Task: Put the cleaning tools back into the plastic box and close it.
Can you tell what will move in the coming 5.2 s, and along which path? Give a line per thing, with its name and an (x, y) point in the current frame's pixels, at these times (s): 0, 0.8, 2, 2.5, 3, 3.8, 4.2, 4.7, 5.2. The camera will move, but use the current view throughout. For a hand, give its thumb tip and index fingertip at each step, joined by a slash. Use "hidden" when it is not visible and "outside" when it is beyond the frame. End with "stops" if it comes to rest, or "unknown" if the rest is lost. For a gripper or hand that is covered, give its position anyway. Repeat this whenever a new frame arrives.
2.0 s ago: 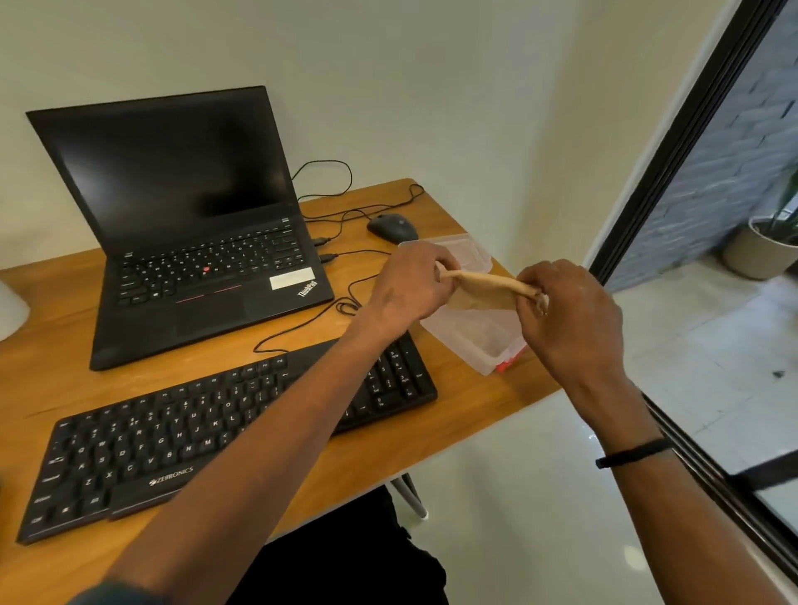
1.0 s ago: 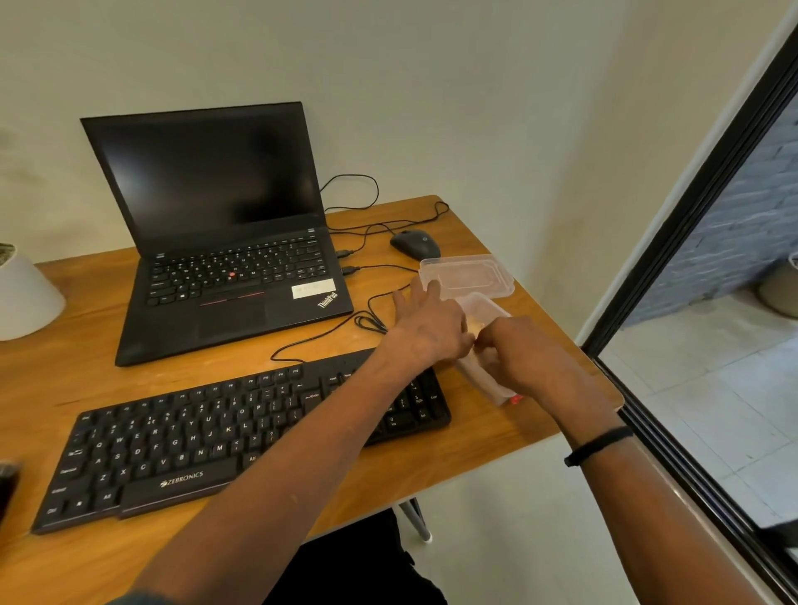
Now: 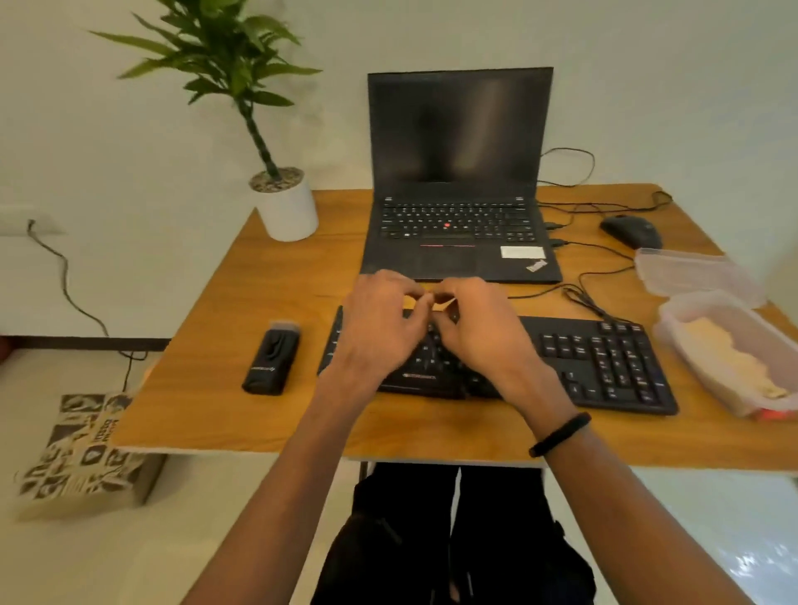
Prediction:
black retractable cleaning brush: (272, 359) (268, 343) (457, 325) (456, 331) (479, 345) (729, 317) (741, 329) (724, 335) (724, 337)
left hand: (430, 294)/(427, 296) (291, 345)/(238, 319) (433, 312)/(427, 283) (430, 312)/(433, 279) (453, 319)/(469, 293) (696, 298)/(684, 279) (711, 323)/(709, 294) (707, 335)/(703, 300) (705, 333)/(704, 299)
right hand: (430, 311)/(426, 293) (319, 332)/(319, 324) (458, 296)/(425, 304) (450, 309)/(428, 311) (473, 323)/(451, 321) (686, 327)/(740, 280) (719, 333)/(764, 311) (706, 336)/(744, 334) (708, 339)/(744, 337)

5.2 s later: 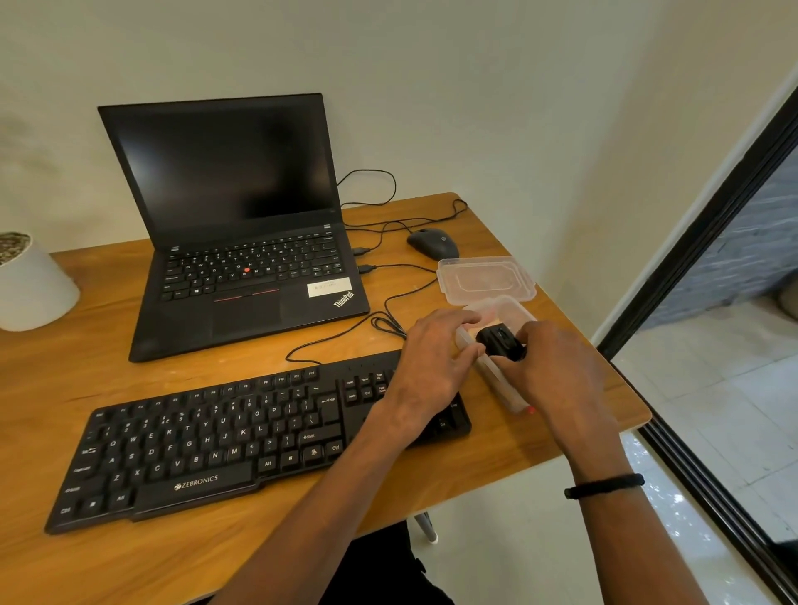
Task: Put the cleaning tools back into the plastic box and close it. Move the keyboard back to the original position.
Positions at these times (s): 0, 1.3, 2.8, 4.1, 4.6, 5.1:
black retractable cleaning brush: (501, 342) (509, 352) (509, 352) (506, 339) (479, 294) (471, 294)
clear plastic box with red latches: (501, 359) (501, 359) (519, 357) (514, 343) (484, 299) (477, 298)
clear plastic lid: (486, 279) (512, 245) (515, 342) (515, 331) (485, 287) (478, 287)
left hand: (482, 346)/(477, 312) (445, 229)/(463, 254) (479, 315)/(474, 299) (474, 296)/(469, 277) (471, 309)/(464, 285) (236, 494)/(204, 420)
right hand: (488, 348)/(516, 338) (568, 254)/(582, 243) (575, 374)/(594, 368) (546, 382)/(559, 360) (507, 323)/(523, 300) (402, 465)/(426, 384)

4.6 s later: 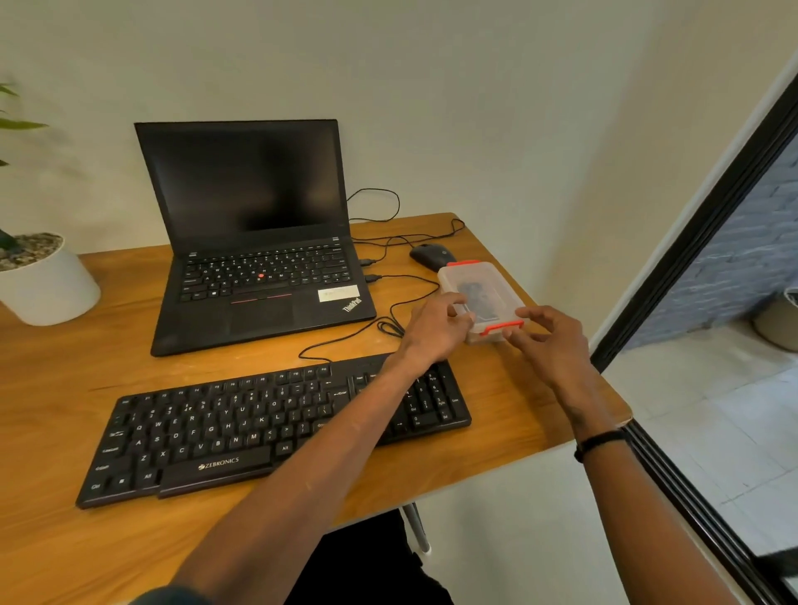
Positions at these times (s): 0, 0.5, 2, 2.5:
black wired keyboard: (277, 424) (296, 415) (265, 372) (259, 371)
left hand: (471, 314)/(464, 294) (261, 468)/(229, 405) (179, 442)/(141, 400) (235, 464)/(216, 420)
right hand: (503, 328)/(517, 308) (409, 452)/(429, 380) (367, 393)/(403, 324) (342, 430)/(359, 380)

